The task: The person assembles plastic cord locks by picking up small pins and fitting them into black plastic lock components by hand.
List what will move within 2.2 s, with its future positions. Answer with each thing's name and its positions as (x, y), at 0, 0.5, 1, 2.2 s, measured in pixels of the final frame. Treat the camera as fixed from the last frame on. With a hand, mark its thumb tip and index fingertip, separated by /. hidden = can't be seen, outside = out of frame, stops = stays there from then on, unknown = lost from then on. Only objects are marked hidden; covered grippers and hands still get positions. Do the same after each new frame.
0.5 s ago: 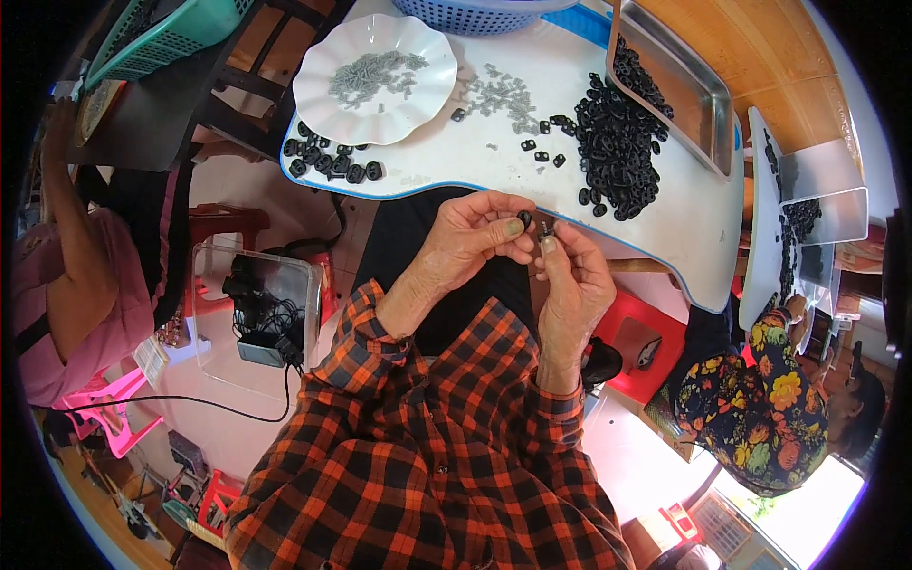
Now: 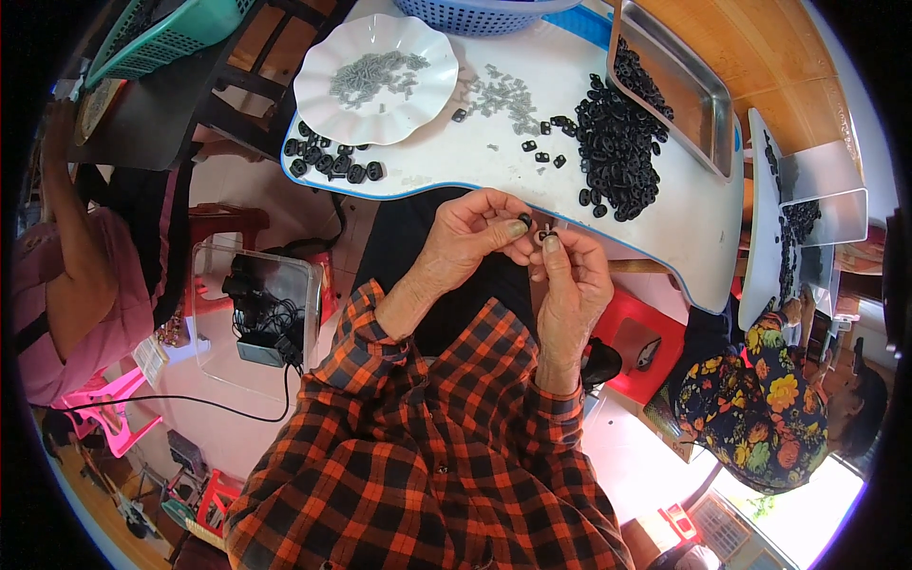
black oval cord lock shell: (524, 221) (522, 220) (508, 206) (520, 223)
left hand: (518, 223)/(528, 210) (517, 230)/(533, 201) (491, 206)/(519, 192) (521, 239)/(530, 210)

